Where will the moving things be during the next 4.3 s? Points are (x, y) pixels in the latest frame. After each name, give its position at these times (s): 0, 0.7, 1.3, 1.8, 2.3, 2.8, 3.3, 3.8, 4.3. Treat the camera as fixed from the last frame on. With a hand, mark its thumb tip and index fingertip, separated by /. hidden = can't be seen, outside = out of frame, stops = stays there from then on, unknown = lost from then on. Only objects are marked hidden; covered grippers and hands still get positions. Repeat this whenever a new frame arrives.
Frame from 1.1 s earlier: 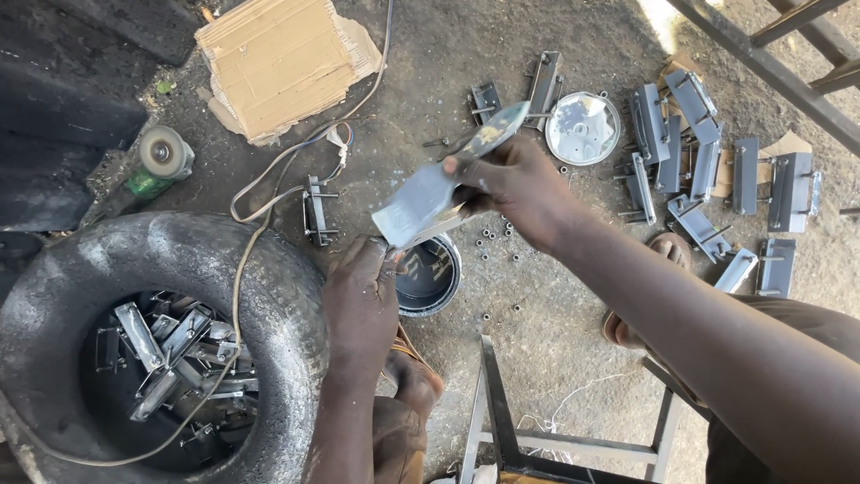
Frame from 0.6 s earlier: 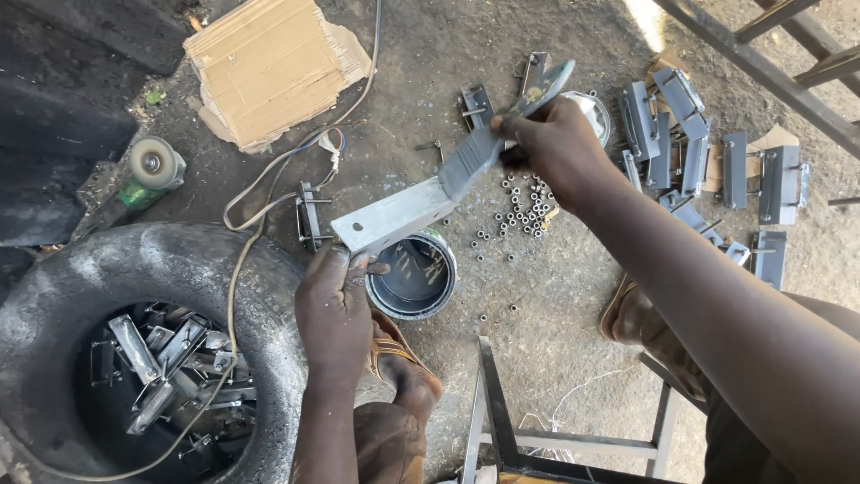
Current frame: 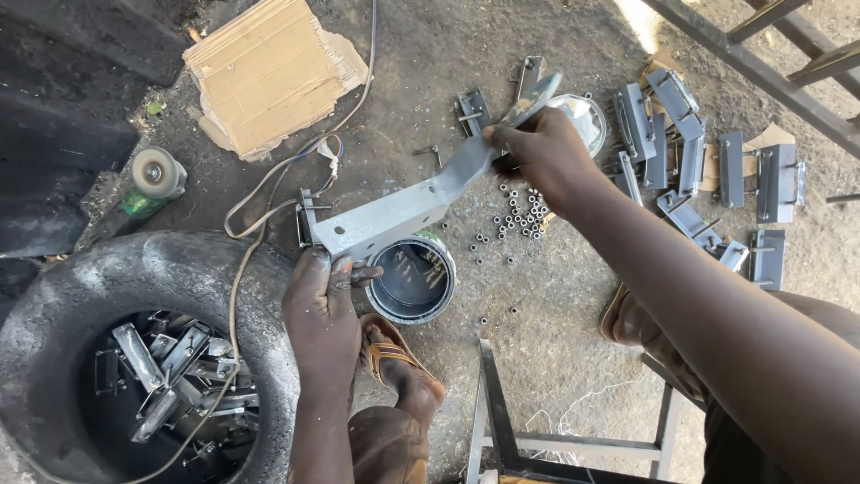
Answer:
paintbrush coated in gray paint: (493, 138) (513, 124) (508, 135) (453, 163) (453, 162) (498, 138) (484, 146) stops
gray metal angle bracket with holes: (383, 225) (385, 216) (394, 224) (413, 232) (399, 229) (385, 230) (378, 283) (372, 285) (379, 325)
left hand: (343, 260)/(358, 253) (348, 263)/(363, 250) (351, 262)/(368, 246) (384, 257)/(393, 248) (366, 259)/(378, 239) (357, 279)/(363, 270) (360, 294)/(370, 288) (342, 302)/(334, 290) (365, 332)/(361, 347)
right hand: (489, 129)/(487, 141) (504, 101)/(510, 124) (490, 110)/(504, 138) (436, 145)/(448, 185) (442, 147)/(450, 177) (493, 120)/(492, 141) (477, 136)/(480, 151) (474, 135)/(478, 149) (478, 142)/(484, 152)

